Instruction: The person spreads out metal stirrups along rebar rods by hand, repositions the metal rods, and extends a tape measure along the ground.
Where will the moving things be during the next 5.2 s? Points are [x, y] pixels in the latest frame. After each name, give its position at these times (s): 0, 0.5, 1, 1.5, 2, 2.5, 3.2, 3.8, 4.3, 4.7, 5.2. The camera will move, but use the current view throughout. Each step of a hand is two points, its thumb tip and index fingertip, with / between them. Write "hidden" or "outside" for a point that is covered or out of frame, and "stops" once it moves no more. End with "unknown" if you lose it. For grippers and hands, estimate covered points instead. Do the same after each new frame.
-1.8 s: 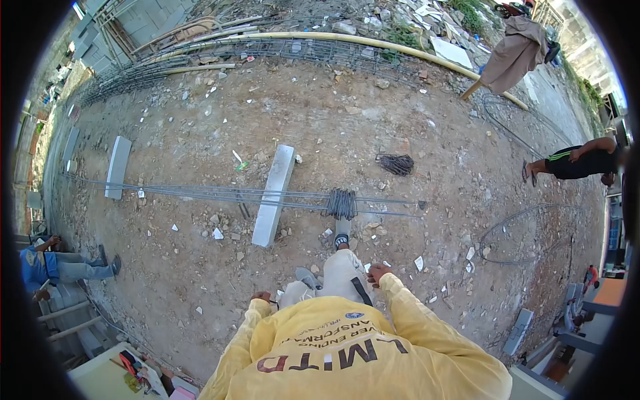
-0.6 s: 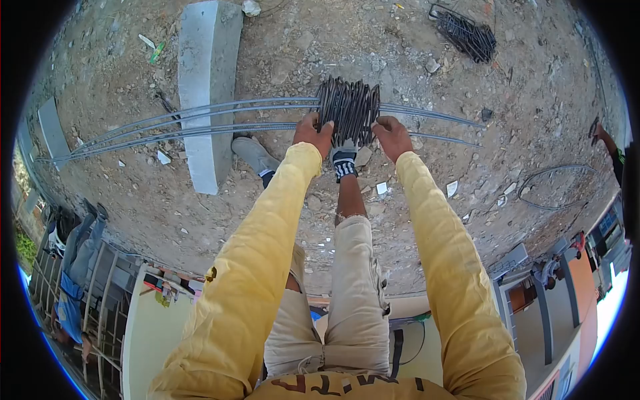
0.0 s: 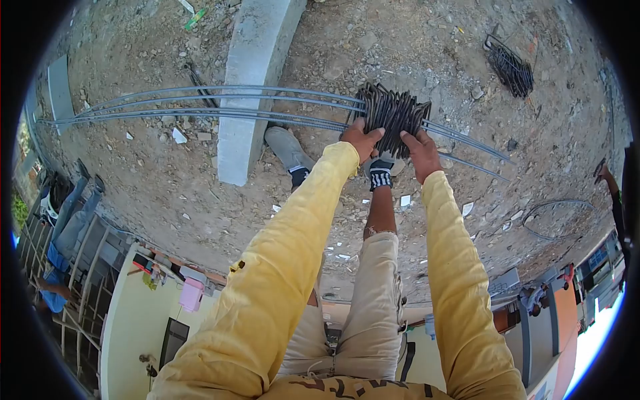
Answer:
large bunch of dark metal stirrups: [393, 119] [296, 107] [299, 108] [297, 108] [295, 108] [289, 109] [287, 107] [285, 106] [291, 105] [290, 105] [283, 151]
left hand: [381, 130]/[372, 132] [282, 117]/[283, 118] [269, 113]/[269, 112] [260, 111]/[262, 111] [255, 110]/[260, 110] [252, 107]/[253, 116] [258, 114]/[261, 117] [257, 115]/[260, 116] [261, 117]/[262, 115] [257, 118]/[256, 110] [256, 108]/[254, 98]
right hand: [405, 134]/[401, 131] [318, 113]/[320, 119] [322, 117]/[329, 118] [331, 119]/[339, 118] [332, 117]/[340, 116] [328, 125]/[333, 120] [269, 129]/[266, 112] [266, 113]/[276, 109] [276, 113]/[281, 115] [276, 122]/[279, 114] [357, 139]/[358, 134]

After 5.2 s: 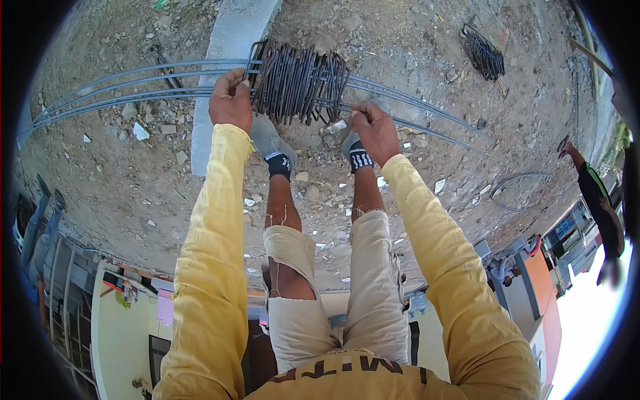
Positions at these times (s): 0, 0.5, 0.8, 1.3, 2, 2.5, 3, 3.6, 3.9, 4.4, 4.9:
bundle of long steel rebar rods: [205, 82] [222, 82] [211, 85] [205, 94] [165, 125] [169, 128] [172, 122] [167, 115] [170, 106] [179, 102] [170, 105]
rectangular metal stirrup: hidden hidden hidden [244, 88] [222, 103] [126, 97] [126, 94] [129, 99] [138, 92] [139, 92] [133, 98]
left hand: [245, 83]/[241, 73] [254, 143]/[249, 136] [283, 174]/[279, 170] [272, 140]/[262, 136] [227, 127]/[205, 128] [117, 116]/[110, 126] [114, 117]/[114, 118] [117, 118]/[117, 116] [127, 116]/[126, 116] [130, 120]/[127, 123] [128, 113]/[126, 113]
right hand: [356, 116]/[355, 111] [371, 106]/[373, 89] [360, 111]/[360, 111] [362, 125]/[365, 127] [367, 173]/[381, 171] [364, 178]/[373, 174] [355, 163]/[363, 161] [351, 152]/[357, 149] [348, 138]/[352, 135] [355, 130]/[358, 115] [347, 120]/[348, 116]

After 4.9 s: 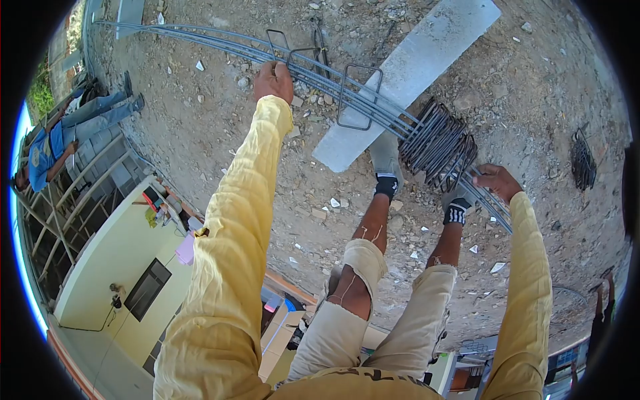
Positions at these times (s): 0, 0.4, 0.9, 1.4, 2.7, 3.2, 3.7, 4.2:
bundle of long steel rebar rods: [325, 82] [325, 82] [326, 83] [326, 83] [338, 89] [368, 99] [372, 100] [376, 98]
large bunch of dark metal stirrups: [437, 145] [437, 145] [437, 145] [437, 145] [437, 145] [437, 145] [457, 139] [457, 137]
rectangular metal stirrup: [290, 55] [292, 53] [291, 60] [292, 63] [303, 49] stops
left hand: [283, 66]/[278, 65] [297, 57]/[291, 55] [284, 92]/[280, 89] [282, 84]/[266, 80] [318, 84]/[326, 88] [344, 102]/[340, 102] [448, 129]/[428, 120] [443, 136]/[436, 126]
right hand: [478, 182]/[475, 177] [477, 174]/[475, 176] [477, 173]/[476, 173] [477, 173]/[477, 174] [496, 158]/[496, 158] [495, 152]/[495, 151] [495, 155]/[496, 154] [488, 175]/[487, 168]

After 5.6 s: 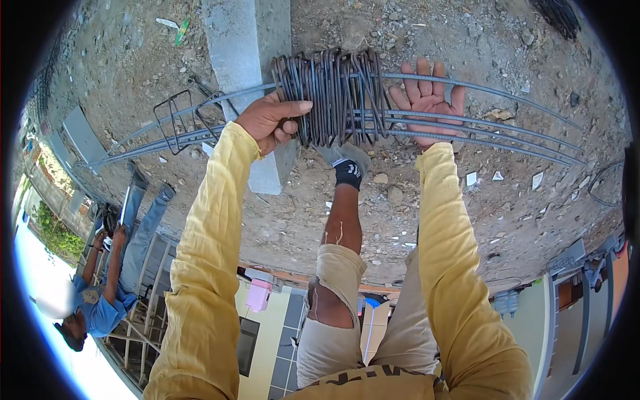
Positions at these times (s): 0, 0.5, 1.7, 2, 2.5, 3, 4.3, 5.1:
bundle of long steel rebar rods: [250, 115] [202, 163] hidden hidden [198, 153] [264, 135] [194, 165] [245, 147]
large bunch of dark metal stirrups: [328, 97] [310, 136] [167, 150] [174, 143] [179, 137] [168, 139] stops
left hand: [307, 105]/[301, 101] [281, 157]/[281, 148] [149, 153]/[155, 153] [153, 149]/[160, 150] [161, 147]/[164, 149] [229, 150]/[224, 140] [285, 163]/[284, 155] [285, 144]/[283, 141]
right hand: [464, 89]/[439, 63] [497, 141]/[475, 112] unknown

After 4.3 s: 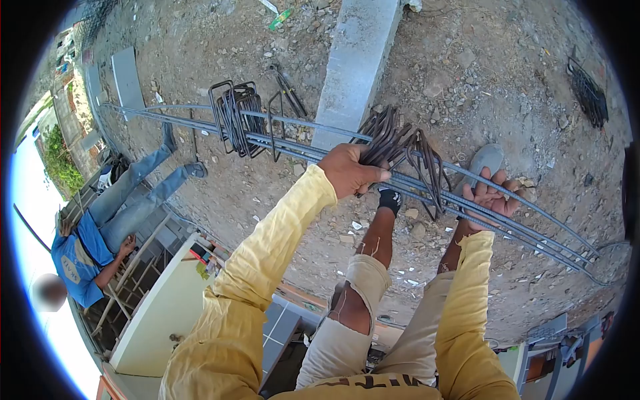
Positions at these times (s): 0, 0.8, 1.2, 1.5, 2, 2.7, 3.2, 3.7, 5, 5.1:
bundle of long steel rebar rods: [310, 148] [351, 149] [365, 150] [362, 137] [335, 151] [324, 143] [326, 137] [342, 134] stops
large bunch of dark metal stirrups: [238, 119] [238, 119] [238, 119] [238, 119] [258, 118] [264, 112] [271, 113] stops
small bunch of metal stirrups: [428, 170] [428, 170] [428, 170] [428, 170] [428, 170] [428, 170] [428, 170] [428, 170] [428, 170] [380, 149]
left hand: [389, 175]/[384, 169] [394, 161]/[388, 157] [378, 149]/[369, 148] [355, 129]/[349, 132] [293, 131]/[290, 134] [288, 125]/[283, 128] [286, 119]/[282, 118] [284, 131]/[275, 124] [381, 165]/[380, 169] [390, 166]/[383, 161]
right hand: [524, 195]/[518, 184] [523, 184]/[515, 172] [518, 174]/[512, 163] [519, 161]/[511, 149] [515, 186]/[506, 176] [508, 177]/[499, 168] [498, 166]/[487, 156] [444, 208]/[445, 212] [418, 136]/[429, 135] [407, 143]/[414, 145]

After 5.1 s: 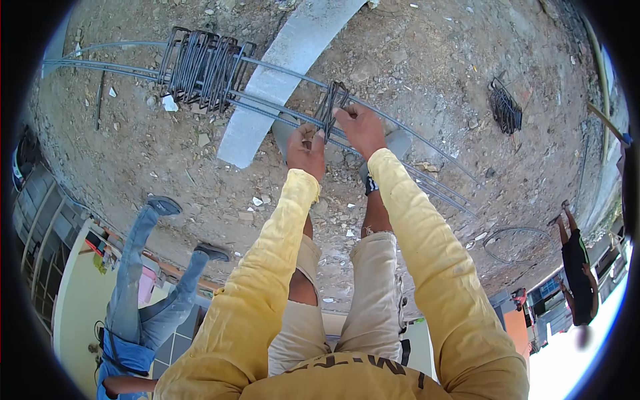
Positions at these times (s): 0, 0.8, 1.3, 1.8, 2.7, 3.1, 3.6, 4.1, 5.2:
small bunch of metal stirrups: [332, 110] [356, 108] [365, 113] [369, 116] [374, 125] [388, 136] [390, 136] [397, 141] [394, 141]
left hand: [318, 134]/[310, 129] [349, 122]/[344, 116] [354, 122]/[351, 118] [356, 128]/[358, 121] [352, 125]/[356, 118] [350, 122]/[349, 114] [342, 121]/[334, 110] [372, 160]/[366, 150] [357, 161]/[353, 158]
right hand: [342, 113]/[346, 117] [354, 122]/[353, 126] [359, 128]/[358, 130] [364, 130]/[368, 128] [385, 131]/[389, 130] [383, 135]/[386, 133] [390, 138]/[389, 133] [400, 141]/[398, 138] [401, 135]/[398, 133]

